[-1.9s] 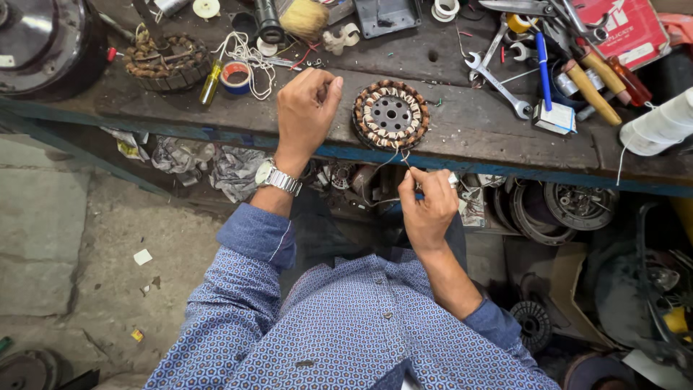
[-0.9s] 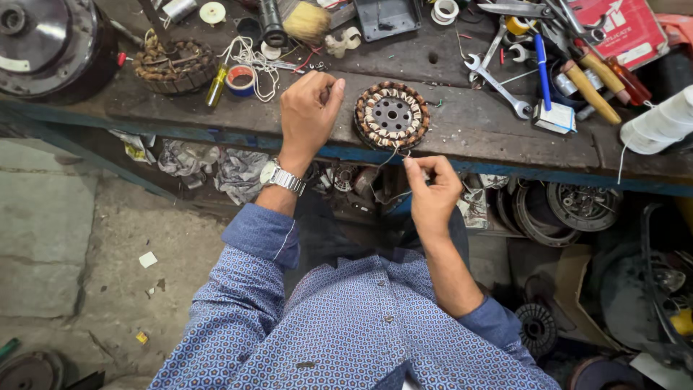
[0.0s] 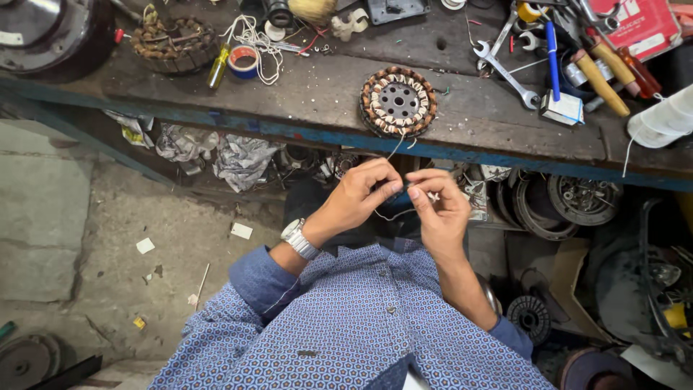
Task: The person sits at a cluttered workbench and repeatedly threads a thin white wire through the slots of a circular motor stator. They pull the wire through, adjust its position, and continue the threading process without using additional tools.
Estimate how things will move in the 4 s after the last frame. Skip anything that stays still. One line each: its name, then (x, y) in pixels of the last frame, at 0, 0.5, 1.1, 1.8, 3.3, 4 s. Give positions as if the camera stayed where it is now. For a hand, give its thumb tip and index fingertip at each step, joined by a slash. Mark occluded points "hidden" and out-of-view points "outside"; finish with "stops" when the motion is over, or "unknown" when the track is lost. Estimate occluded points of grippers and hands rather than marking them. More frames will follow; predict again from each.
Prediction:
thin white wire: (390, 219) (393, 202) (398, 161) stops
left hand: (400, 186)/(396, 185) (396, 164)/(396, 167) (335, 94)/(328, 100) stops
right hand: (412, 190)/(417, 190) (418, 161)/(420, 155) (421, 109)/(423, 105) (406, 100)/(406, 99) (413, 108)/(412, 99) (405, 111)/(412, 108)

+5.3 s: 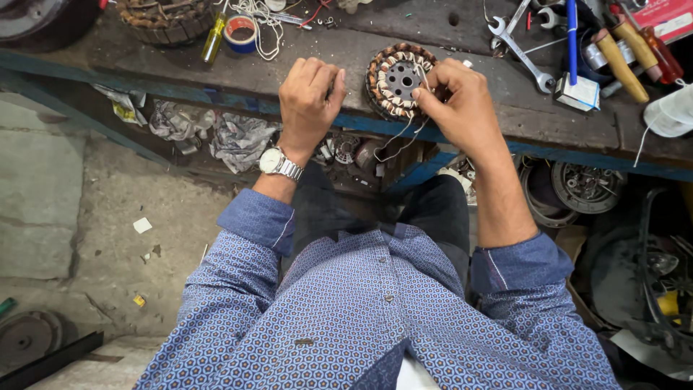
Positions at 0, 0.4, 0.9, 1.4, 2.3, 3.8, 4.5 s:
thin white wire: (403, 148) (400, 148) (403, 149) (401, 147) (402, 149) (453, 170) (401, 201)
left hand: (342, 73)/(335, 76) (341, 73)/(336, 76) (343, 73)/(336, 77) (343, 73)/(336, 76) (344, 73)/(337, 77) (416, 271)/(417, 269) (391, 240)/(389, 237)
right hand: (418, 91)/(432, 92) (421, 89)/(430, 99) (422, 89)/(427, 98) (419, 99)/(431, 99) (419, 99)/(428, 106) (479, 188)/(474, 148) (394, 218)/(395, 199)

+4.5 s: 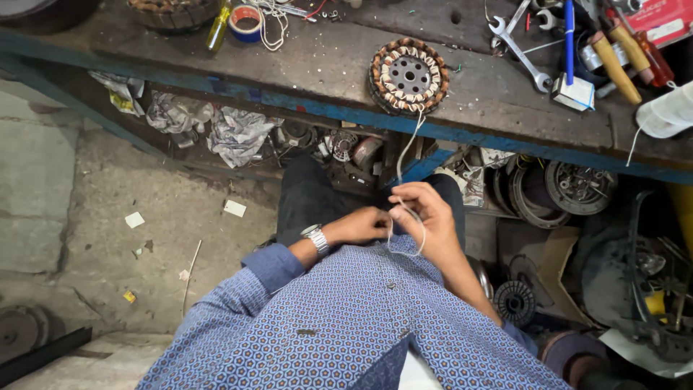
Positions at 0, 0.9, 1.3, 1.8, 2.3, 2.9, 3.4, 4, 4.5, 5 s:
thin white wire: (401, 195) (412, 181) (417, 184) (421, 184) (416, 187) (452, 187) (413, 190) (413, 196) (437, 200) (358, 157)
left hand: (388, 236)/(386, 233) (410, 115)/(420, 102) (431, 112)/(428, 105) (411, 114)/(427, 98) (415, 110)/(411, 103) (412, 112)/(420, 100) (412, 114)/(421, 99) (423, 243)/(432, 234) (368, 189)/(361, 188) (414, 195)/(417, 176)
right hand: (394, 211)/(395, 193) (408, 205)/(404, 204) (417, 200)/(413, 198) (425, 199)/(423, 200) (410, 220)/(412, 224) (466, 220)/(461, 240) (409, 221)/(413, 241) (443, 199)/(456, 189) (443, 202)/(451, 203) (408, 201)/(415, 181)

